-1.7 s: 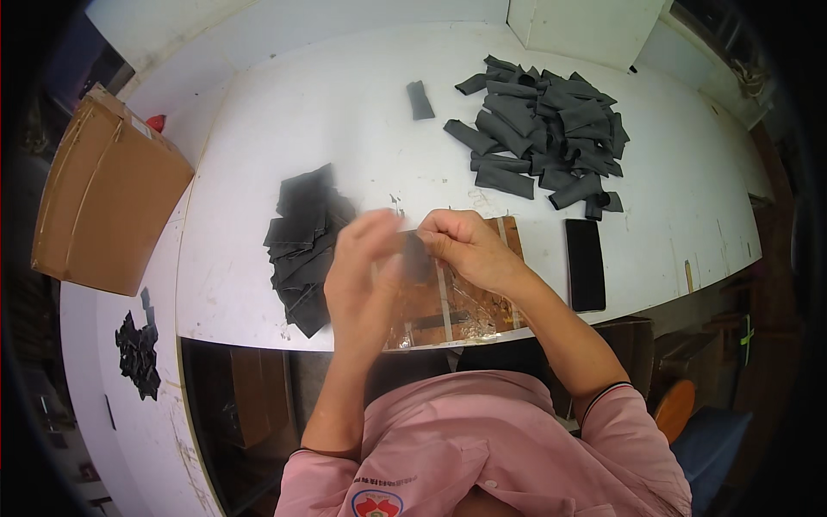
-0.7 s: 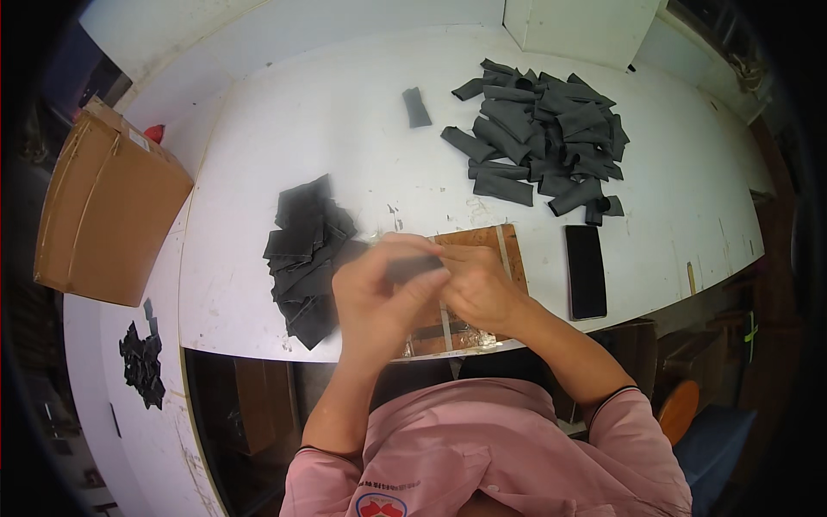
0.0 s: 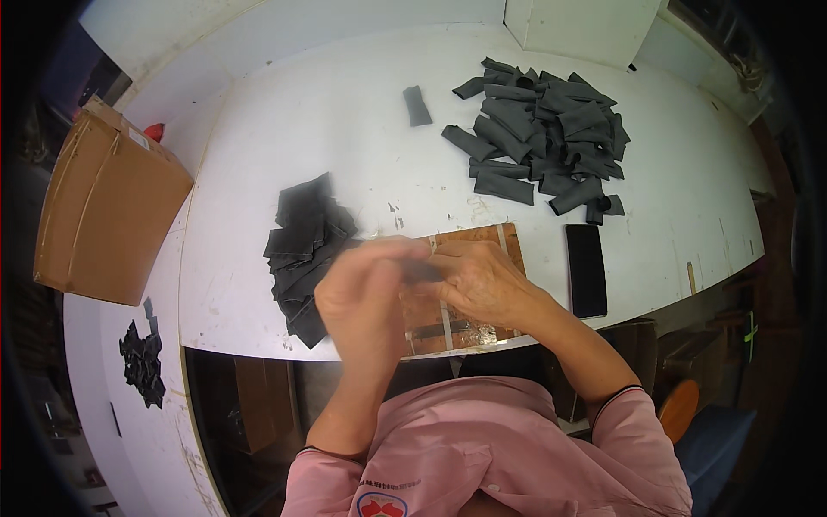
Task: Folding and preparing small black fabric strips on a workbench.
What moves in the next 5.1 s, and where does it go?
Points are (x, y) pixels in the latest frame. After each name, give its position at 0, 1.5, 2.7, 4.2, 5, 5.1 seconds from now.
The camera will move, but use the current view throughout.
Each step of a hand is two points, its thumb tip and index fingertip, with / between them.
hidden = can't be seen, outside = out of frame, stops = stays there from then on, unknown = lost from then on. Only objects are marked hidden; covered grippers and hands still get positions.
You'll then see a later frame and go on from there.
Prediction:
black fabric sleeve: (419, 270) (526, 113) stops
black fabric sleeve: hidden (290, 177) (421, 307) (440, 337) (403, 301) (410, 302)
left hand: (391, 265)/(392, 242) (276, 212)/(272, 216) (341, 298)/(334, 282) (426, 336)/(423, 336) (412, 345)/(406, 332) (409, 338)/(406, 325)
right hand: (424, 288)/(428, 270) (447, 327)/(442, 335) (436, 327)/(451, 332) (451, 348)/(464, 339) (431, 332)/(427, 331) (427, 337)/(422, 338)

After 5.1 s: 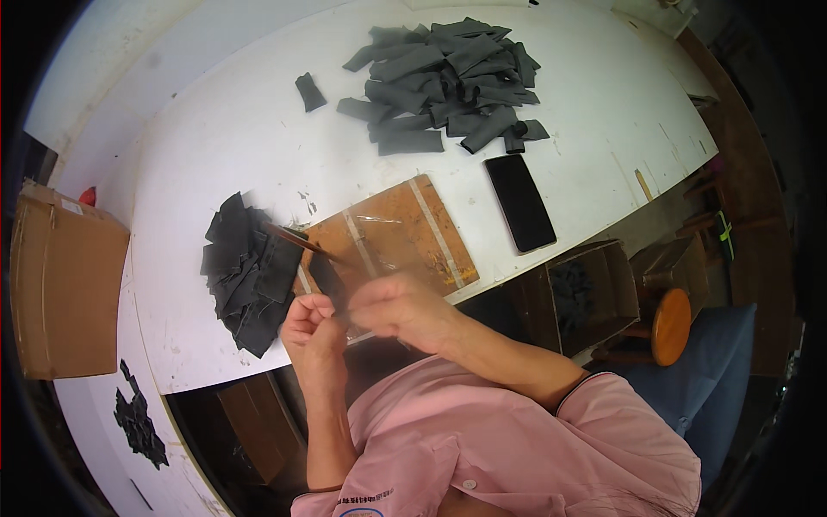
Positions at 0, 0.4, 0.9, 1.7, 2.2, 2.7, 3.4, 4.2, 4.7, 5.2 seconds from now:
black fabric sleeve: (328, 282) (346, 296) (342, 298) (329, 237) (281, 221) (338, 227) (337, 227) (315, 229) (311, 239) (327, 239)
left hand: (340, 319)/(331, 307) (342, 329)/(327, 301) (325, 302)/(313, 288) (288, 249)/(300, 219) (257, 241)/(269, 201) (308, 240)/(300, 217) (336, 237)/(330, 233) (304, 231)/(304, 220) (247, 238)/(253, 224) (277, 241)/(277, 229)
right hand: (354, 313)/(351, 315) (353, 295)/(356, 308) (332, 286)/(340, 284) (321, 221)/(331, 242) (278, 207)/(308, 229) (318, 205)/(325, 214) (329, 251)/(339, 245) (321, 257)/(334, 240) (321, 258)/(332, 243) (323, 268)/(352, 257)

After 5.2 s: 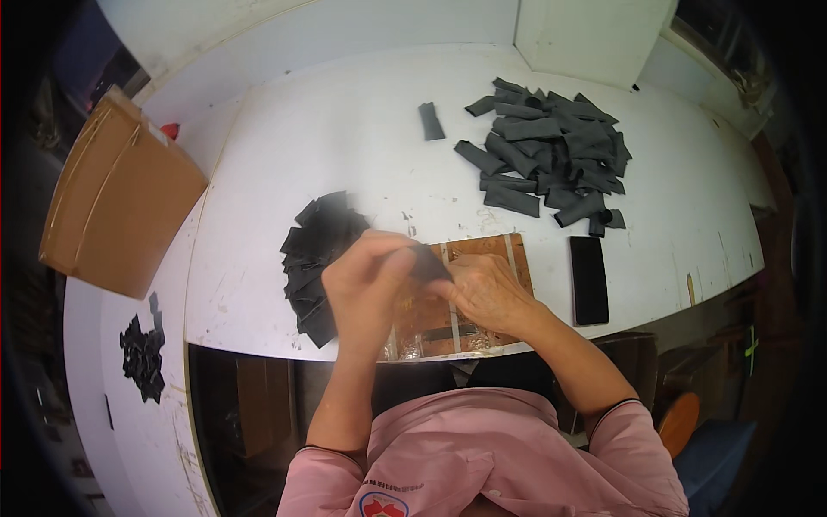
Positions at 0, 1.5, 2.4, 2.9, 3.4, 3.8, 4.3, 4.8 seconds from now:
black fabric sleeve: (428, 264) (509, 142) stops
black fabric sleeve: hidden (444, 321) (456, 330) (447, 310) (441, 326) (457, 360) (442, 301) (429, 248)
left hand: (410, 256)/(412, 246) (421, 308)/(407, 287) (436, 327)/(436, 326) (437, 330)/(436, 324) (430, 335)/(429, 320) (438, 365)/(442, 340) (433, 299)/(429, 285) (384, 238)/(414, 217)
right hand: (427, 290)/(449, 287) (440, 325)/(449, 317) (470, 337)/(480, 326) (455, 331)/(457, 327) (450, 328)/(447, 337) (460, 323)/(461, 338) (455, 283)/(459, 283) (440, 228)/(448, 256)

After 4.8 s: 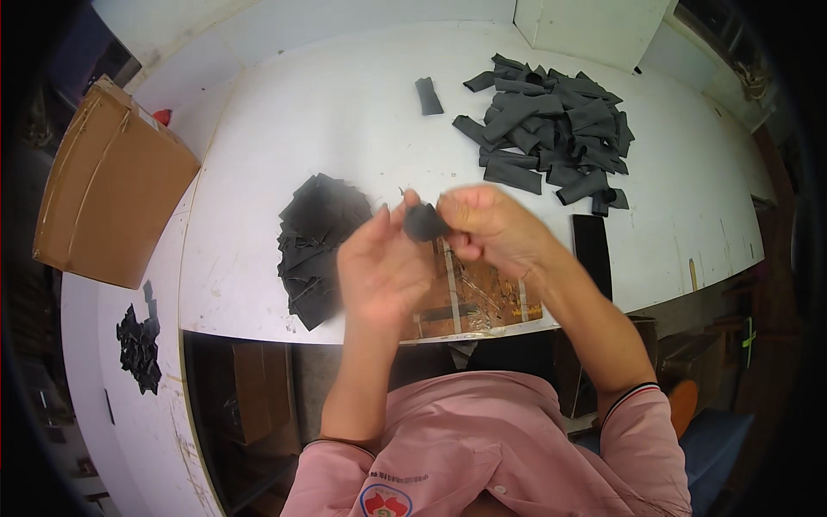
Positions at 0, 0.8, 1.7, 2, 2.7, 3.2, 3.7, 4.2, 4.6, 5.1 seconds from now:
black fabric sleeve: (425, 222) (426, 252) (434, 235) (396, 230) (433, 231) (432, 234) (437, 233) (390, 237) (413, 241) (519, 145)
left hand: (377, 212)/(409, 190) (409, 241)/(400, 208) (415, 239)/(411, 240) (389, 237)/(393, 232) (445, 241)/(435, 230) (451, 237)/(445, 224) (452, 244)/(448, 235) (359, 226)/(373, 219) (360, 224)/(366, 214) (310, 224)/(296, 230)
right hand: (437, 201)/(446, 231) (461, 228)/(459, 231) (423, 266)/(436, 247) (420, 259)/(442, 245) (427, 257)/(431, 237) (427, 258)/(440, 249) (429, 264)/(446, 261) (425, 261)/(447, 250) (428, 261)/(454, 257) (482, 268)/(473, 289)

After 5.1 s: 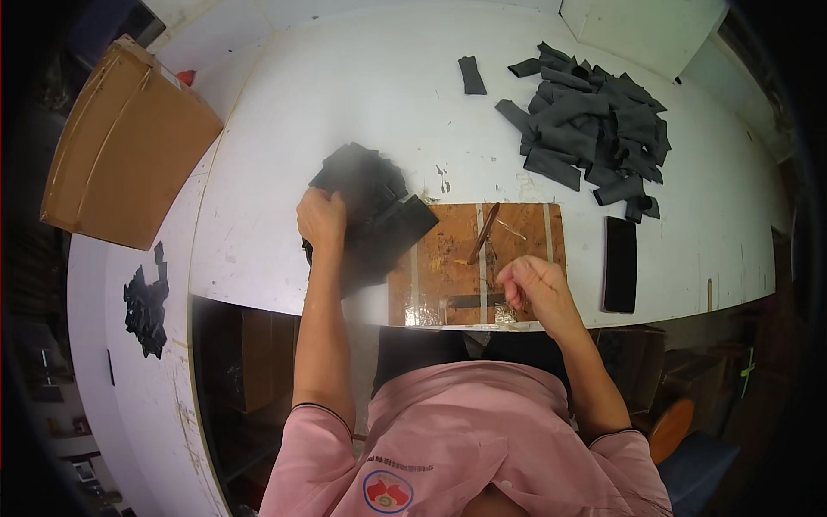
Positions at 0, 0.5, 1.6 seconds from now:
left hand: (337, 194)/(321, 199) (329, 187)/(319, 193) (420, 291)/(426, 294)
right hand: (518, 260)/(505, 280) (485, 293)/(476, 311) (439, 299)/(443, 276)

